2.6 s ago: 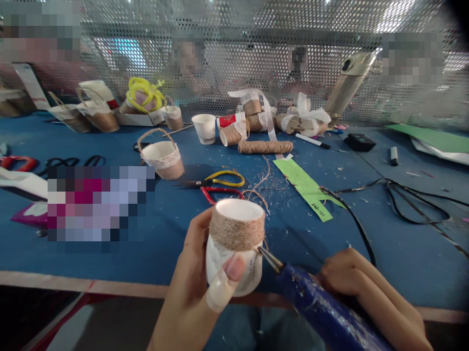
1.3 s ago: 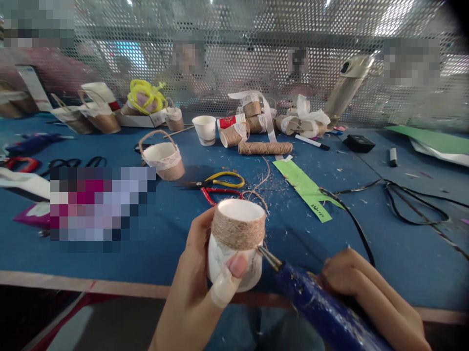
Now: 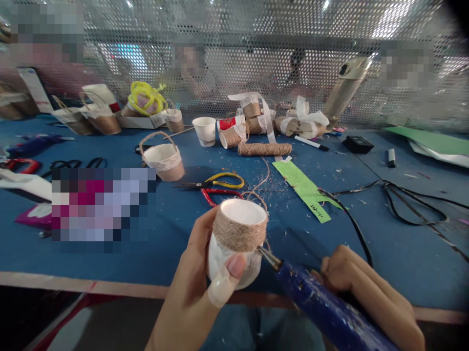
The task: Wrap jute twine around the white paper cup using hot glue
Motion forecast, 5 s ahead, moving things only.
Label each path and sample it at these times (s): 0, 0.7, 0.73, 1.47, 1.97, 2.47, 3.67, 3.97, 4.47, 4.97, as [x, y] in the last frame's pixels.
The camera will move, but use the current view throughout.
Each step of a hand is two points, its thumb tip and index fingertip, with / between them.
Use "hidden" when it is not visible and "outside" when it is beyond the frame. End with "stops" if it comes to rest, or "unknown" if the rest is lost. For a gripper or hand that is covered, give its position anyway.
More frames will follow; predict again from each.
white paper cup partly wrapped in twine: [237, 244] [235, 244] [235, 244] [234, 245] [232, 249] [234, 247] [228, 240] [232, 242] [234, 245] [235, 249]
left hand: [243, 242]/[233, 212] [237, 244]/[230, 213] [236, 243]/[230, 213] [235, 239]/[232, 215] [228, 239]/[232, 212] [231, 239]/[233, 213] [216, 239]/[223, 206] [232, 237]/[230, 210] [235, 241]/[232, 212] [236, 251]/[230, 216]
right hand: [319, 272]/[343, 316] [319, 269]/[340, 309] [319, 270]/[340, 310] [321, 270]/[345, 312] [331, 269]/[351, 316] [325, 272]/[349, 313] [322, 286]/[339, 308] [327, 276]/[337, 305] [330, 289]/[342, 310] [320, 277]/[335, 317]

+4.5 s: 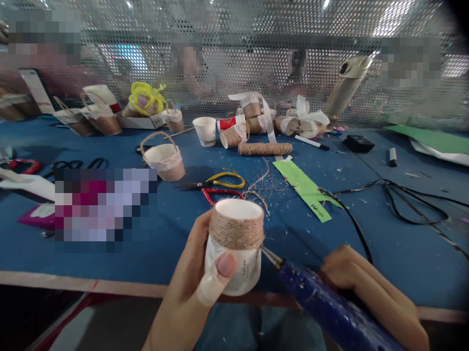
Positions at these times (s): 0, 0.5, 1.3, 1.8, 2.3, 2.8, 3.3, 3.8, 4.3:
left hand: [235, 240]/[232, 212] [237, 251]/[231, 216] [237, 248]/[232, 214] [238, 247]/[233, 214] [238, 249]/[232, 216] [238, 247]/[231, 214] [236, 247]/[231, 217] [238, 248]/[231, 215] [240, 249]/[233, 216]
right hand: [330, 288]/[343, 309] [321, 276]/[336, 316] [318, 279]/[336, 316] [321, 277]/[336, 316] [317, 278]/[335, 315] stops

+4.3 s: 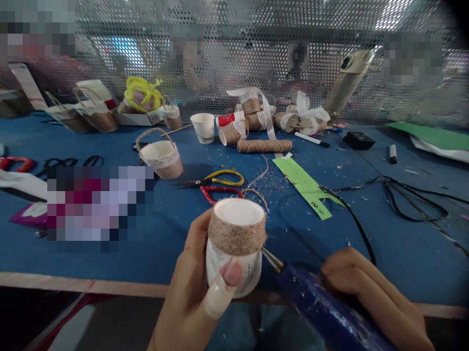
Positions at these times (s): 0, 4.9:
left hand: [239, 248]/[232, 214] [237, 236]/[232, 213]

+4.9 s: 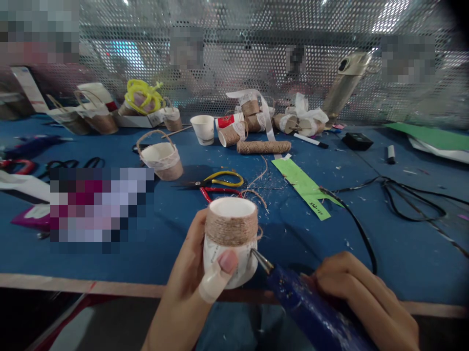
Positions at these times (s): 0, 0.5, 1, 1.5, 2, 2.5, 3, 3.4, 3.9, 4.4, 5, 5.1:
white paper cup partly wrapped in twine: [231, 242] [230, 244] [234, 243] [237, 241] [236, 240] [237, 239] [229, 241] [233, 243] [235, 242] [239, 247] stops
blue hot glue gun: hidden [315, 311] [315, 310] [315, 311] [317, 309] [319, 304] [331, 297] [346, 253] [345, 258] [335, 248] [323, 249] [319, 250]
left hand: [237, 236]/[232, 213] [242, 240]/[224, 208] [248, 245]/[228, 212] [253, 249]/[230, 210] [251, 244]/[229, 212] [252, 244]/[233, 210] [239, 243]/[229, 207] [240, 245]/[230, 210] [245, 242]/[231, 209] [249, 247]/[237, 212] [254, 253]/[241, 214] [257, 255]/[243, 214]

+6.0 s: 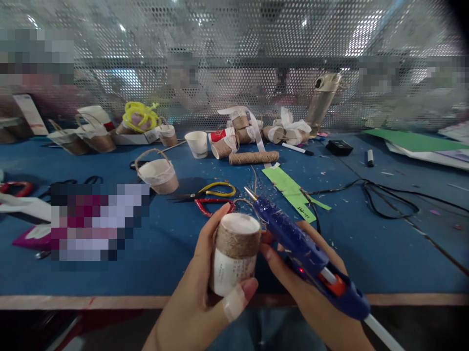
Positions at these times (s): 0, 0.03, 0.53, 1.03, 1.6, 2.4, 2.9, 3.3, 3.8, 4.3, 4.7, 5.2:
white paper cup partly wrapped in twine: [236, 253] [236, 253] [229, 245] [231, 244] [241, 271] [223, 246] [226, 242] [224, 240] [225, 240] [224, 241] [225, 242] [221, 245]
blue hot glue gun: [306, 254] [307, 254] [305, 264] [308, 268] [304, 252] [311, 276] [316, 293] [308, 294] [309, 295] [313, 293] stops
spool of jute twine: [254, 158] [254, 158] [254, 158] [254, 158] [253, 159] [245, 159] [240, 159] stops
left hand: [255, 264]/[224, 211] [255, 263]/[223, 210] [238, 248]/[217, 213] [250, 251]/[231, 221] [250, 295]/[248, 235] [226, 253]/[224, 214] [239, 248]/[218, 215] [238, 243]/[213, 215] [239, 243]/[214, 214] [241, 246]/[217, 215] [240, 248]/[221, 218] [242, 253]/[223, 222]
right hand: [268, 248]/[272, 250] [268, 248]/[271, 249] [269, 249]/[275, 254] [275, 252]/[278, 253] [276, 255]/[272, 242] unknown

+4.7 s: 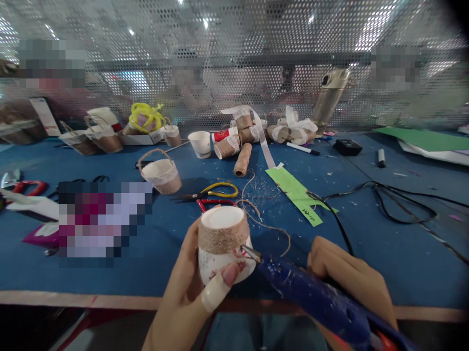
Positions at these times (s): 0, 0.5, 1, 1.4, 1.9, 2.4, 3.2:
white paper cup partly wrapped in twine: [225, 245] [221, 248] [219, 253] [224, 248] [222, 251] [222, 252] [231, 250]
blue hot glue gun: [321, 301] [320, 300] [322, 295] [322, 301] [323, 300] [324, 298] [323, 273]
left hand: [240, 252]/[222, 219] [242, 258]/[224, 223] [234, 262]/[220, 222] [234, 253]/[225, 217] [230, 258]/[223, 214] [228, 259]/[221, 214] [244, 257]/[231, 222]
right hand: [306, 269]/[333, 296] [307, 276]/[332, 297] [305, 270]/[330, 293] [303, 277]/[332, 297] [303, 274]/[336, 298] [302, 274]/[333, 296] [267, 274]/[280, 268]

